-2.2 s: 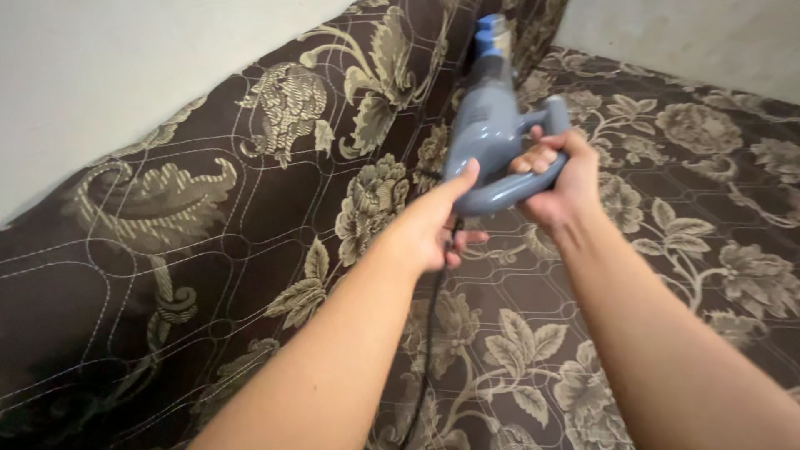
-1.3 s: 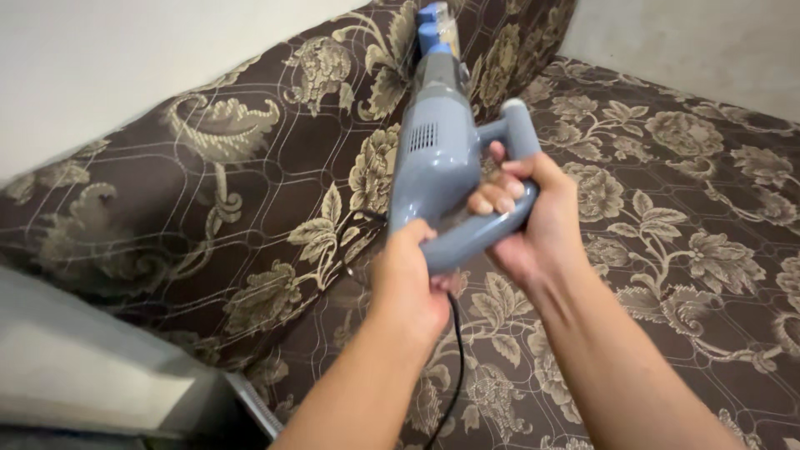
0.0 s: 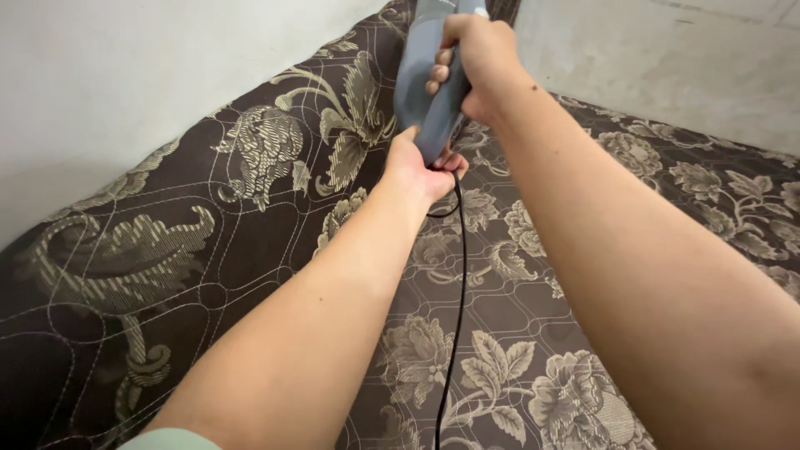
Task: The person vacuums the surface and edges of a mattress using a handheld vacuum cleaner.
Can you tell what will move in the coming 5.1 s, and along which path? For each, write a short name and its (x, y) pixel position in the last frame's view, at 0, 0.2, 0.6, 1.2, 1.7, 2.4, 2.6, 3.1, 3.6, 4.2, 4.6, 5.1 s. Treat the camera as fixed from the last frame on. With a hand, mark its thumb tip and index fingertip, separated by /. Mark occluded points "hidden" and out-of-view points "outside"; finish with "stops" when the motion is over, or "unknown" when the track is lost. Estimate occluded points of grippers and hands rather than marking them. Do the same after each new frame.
grey-blue corded handheld vacuum cleaner: (428, 56) (435, 56) (436, 99) (396, 200) (400, 237) (422, 140) (423, 142) (412, 203) (401, 209) (406, 167) (404, 208) (394, 286)
left hand: (422, 125)/(431, 137) (426, 136)/(438, 144) (425, 174)/(437, 181) (394, 291)/(400, 304) (407, 339)/(423, 359) (432, 232)/(439, 254) (430, 230)/(439, 253) (440, 304)/(461, 317) (451, 316)/(461, 338) (446, 271)/(453, 289) (464, 314)/(474, 333) (500, 392)/(516, 417)
right hand: (445, 35)/(450, 39) (455, 48)/(460, 52) (460, 97)/(466, 96) (427, 233)/(429, 206) (430, 285)/(429, 250) (441, 159)/(450, 156) (439, 156)/(449, 155) (440, 250)/(435, 222) (432, 263)/(432, 243) (428, 202)/(433, 197) (438, 270)/(431, 236) (464, 405)/(433, 338)

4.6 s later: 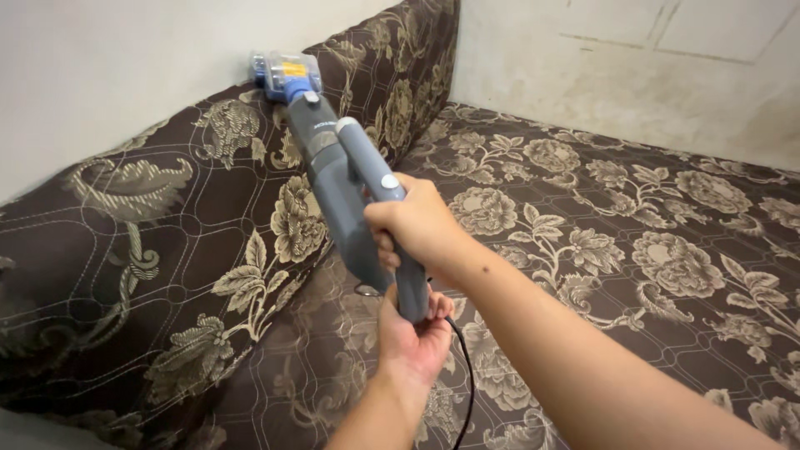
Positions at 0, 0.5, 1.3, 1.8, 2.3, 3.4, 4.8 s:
grey-blue corded handheld vacuum cleaner: (344, 185) (335, 235) (339, 197) (336, 255) (314, 286) (234, 429) outside
left hand: (405, 278)/(413, 290) (435, 333)/(446, 347) (422, 259)/(439, 271) (424, 332)/(439, 356) (415, 364)/(427, 380) outside outside
right hand: (368, 220)/(363, 199) (383, 299)/(362, 261) (380, 214)/(366, 200) (395, 305)/(373, 275) (364, 346)/(353, 320) outside outside

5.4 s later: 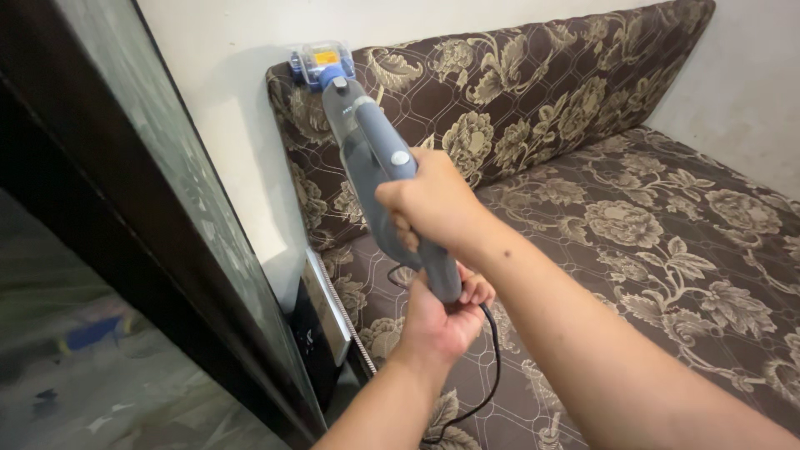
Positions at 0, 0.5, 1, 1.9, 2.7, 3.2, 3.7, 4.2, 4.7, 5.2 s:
grey-blue corded handheld vacuum cleaner: (370, 155) (365, 142) (332, 135) (320, 120) (335, 174) (345, 196) (397, 173) (402, 184) (409, 163) (407, 198)
left hand: (445, 259)/(451, 275) (440, 243)/(449, 256) (423, 236)/(422, 253) (404, 220)/(402, 232) (398, 266)/(412, 268) (424, 300)/(431, 314) (429, 280)/(431, 293) (404, 279)/(408, 288) (394, 246)/(398, 255) (391, 271)/(389, 279)
right hand: (382, 196)/(384, 185) (376, 175)/(380, 168) (338, 176)/(342, 171) (318, 154)/(320, 149) (336, 229)/(348, 205) (367, 250)/(364, 226) (412, 209)/(414, 204) (420, 210)/(423, 198) (423, 182)/(429, 176) (436, 223)/(440, 211)

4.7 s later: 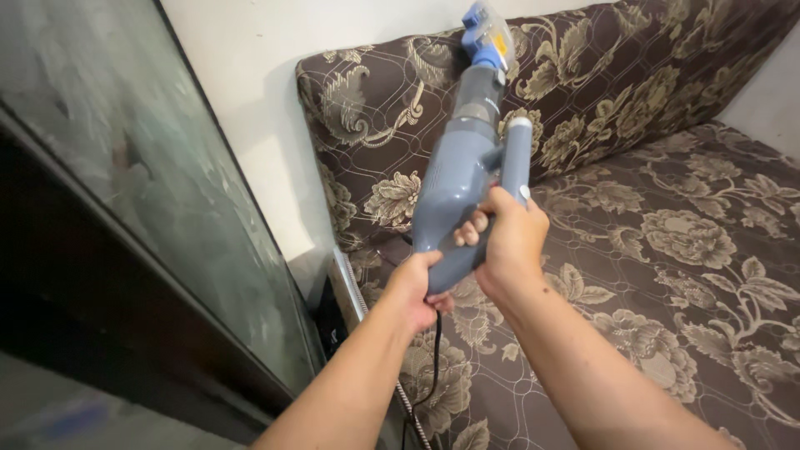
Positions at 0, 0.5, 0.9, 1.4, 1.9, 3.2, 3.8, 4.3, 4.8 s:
grey-blue corded handheld vacuum cleaner: (464, 169) (458, 206) (461, 190) (494, 161) (533, 152) (534, 159) (485, 197) (464, 213) (454, 213)
left hand: (437, 254)/(441, 264) (432, 282)/(430, 289) (433, 256)/(431, 259) (467, 217)/(461, 222) (503, 196)/(499, 201) (501, 194)/(492, 198) (454, 236)/(446, 239) (430, 260)/(422, 266) (424, 255)/(412, 262)
right hand: (482, 198)/(489, 190) (491, 241)/(496, 227) (495, 220)/(500, 209) (526, 191)/(528, 184) (564, 182)/(566, 178) (561, 188)/(562, 186) (518, 226)/(520, 221) (497, 249)/(499, 244) (489, 250)/(491, 244)

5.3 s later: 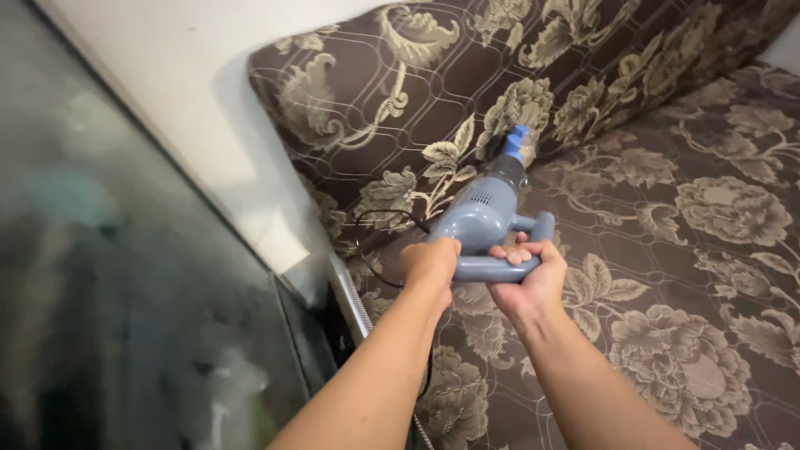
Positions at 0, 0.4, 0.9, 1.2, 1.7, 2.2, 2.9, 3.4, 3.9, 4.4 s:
grey-blue corded handheld vacuum cleaner: (486, 207) (516, 191) (522, 191) (508, 205) (468, 239) (427, 260) (389, 272) (411, 295) (418, 297) (401, 290)
left hand: (457, 247)/(450, 253) (487, 223)/(474, 228) (496, 217)/(482, 222) (482, 233)/(468, 237) (438, 272)/(422, 274) (399, 301)/(385, 302) (365, 323)/(348, 326) (387, 338)/(376, 343) (394, 332)/(385, 332) (379, 333)/(367, 338)
right hand: (526, 246)/(526, 239) (552, 223)/(551, 219) (557, 224)/(557, 220) (546, 238)/(545, 234) (510, 275)/(509, 269) (477, 298)/(475, 289) (451, 309)/(448, 300) (471, 327)/(465, 322) (475, 332)/(469, 327) (464, 324)/(459, 316)

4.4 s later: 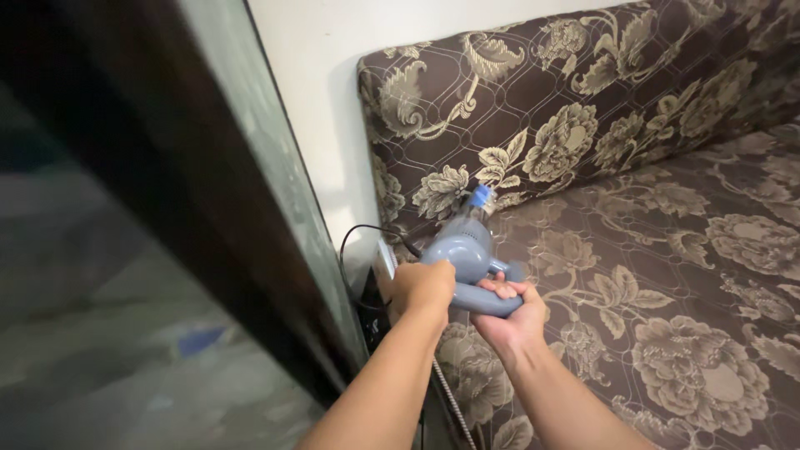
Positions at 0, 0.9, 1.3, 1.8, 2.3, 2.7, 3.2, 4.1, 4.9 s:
grey-blue corded handheld vacuum cleaner: (462, 246) (473, 268) (471, 274) (476, 271) (521, 286) (543, 342) (539, 292) (547, 266) (559, 262)
left hand: (447, 271)/(432, 279) (468, 330)/(466, 337) (459, 310)/(451, 318) (460, 299)/(452, 304) (508, 341)/(514, 369) (487, 367)/(488, 376) (468, 327)/(471, 334) (481, 294)/(483, 301) (476, 251)/(473, 259)
right hand: (511, 283)/(506, 278) (527, 284)/(523, 275) (527, 301)/(524, 296) (524, 302)/(520, 295) (560, 282)/(558, 278) (556, 351)/(559, 360) (541, 287)/(545, 303) (554, 266)/(560, 277) (561, 253)/(575, 234)

